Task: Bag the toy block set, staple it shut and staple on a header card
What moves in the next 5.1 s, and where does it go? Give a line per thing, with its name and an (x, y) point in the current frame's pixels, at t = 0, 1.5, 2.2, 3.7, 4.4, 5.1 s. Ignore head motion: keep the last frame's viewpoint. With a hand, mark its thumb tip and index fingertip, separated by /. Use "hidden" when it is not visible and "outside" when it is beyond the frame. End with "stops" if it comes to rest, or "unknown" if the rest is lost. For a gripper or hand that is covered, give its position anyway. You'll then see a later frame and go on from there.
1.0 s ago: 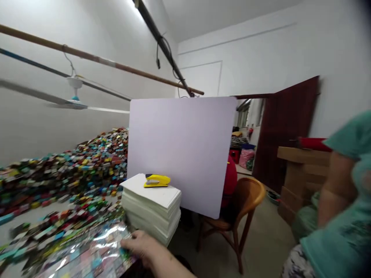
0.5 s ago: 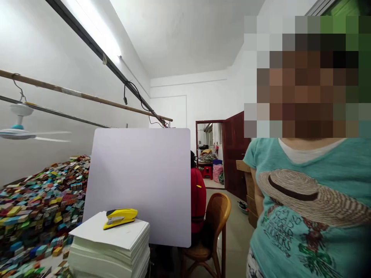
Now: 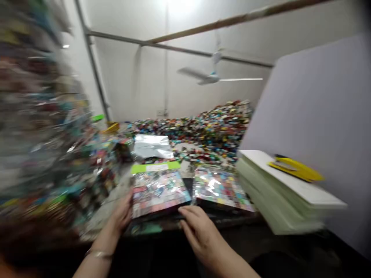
bagged block set with green header card: (158, 191) (156, 198) (168, 199) (178, 199) (183, 196) (187, 197)
left hand: (144, 183)/(151, 185) (150, 216)/(148, 208) (167, 216)/(160, 205) (137, 207)/(134, 205) (165, 211)/(162, 204) (164, 206)/(158, 193)
right hand: (185, 222)/(176, 211) (179, 198)/(172, 190) (186, 208)/(184, 196) (198, 192)/(195, 192) (193, 198)/(192, 188) (204, 194)/(200, 191)

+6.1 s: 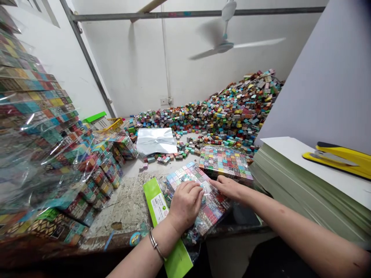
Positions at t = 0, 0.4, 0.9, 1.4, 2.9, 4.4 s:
bagged block set with green header card: (196, 198) (192, 199) (132, 191) (209, 171) (220, 200) (207, 214)
left hand: (203, 193)/(205, 191) (189, 197)/(192, 189) (98, 187)/(80, 160) (198, 177)/(190, 160) (185, 197)/(171, 180) (170, 203)/(167, 201)
right hand: (208, 179)/(217, 187) (195, 182)/(200, 189) (141, 189)/(159, 183) (232, 167)/(221, 150) (235, 190)/(235, 189) (229, 204)/(226, 209)

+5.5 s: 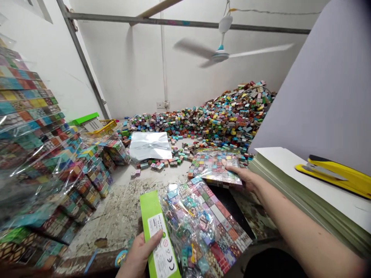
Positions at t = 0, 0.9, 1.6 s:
bagged block set with green header card: (200, 229) (202, 230) (202, 263)
block set in clear bag: hidden (226, 157) (214, 216)
left hand: (165, 232)/(168, 234) (168, 240)/(171, 241) (172, 238)/(180, 232)

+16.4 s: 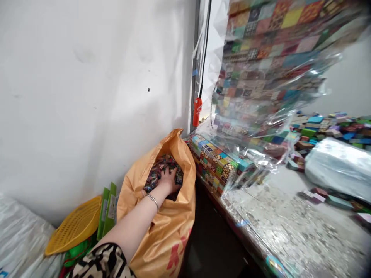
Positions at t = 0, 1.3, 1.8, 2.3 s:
bunch of small colorful accessory packets: hidden (155, 166) (182, 178) (365, 252)
left hand: (180, 186)/(176, 168) (154, 169)/(153, 163) (184, 179)/(176, 162) outside/(358, 225)

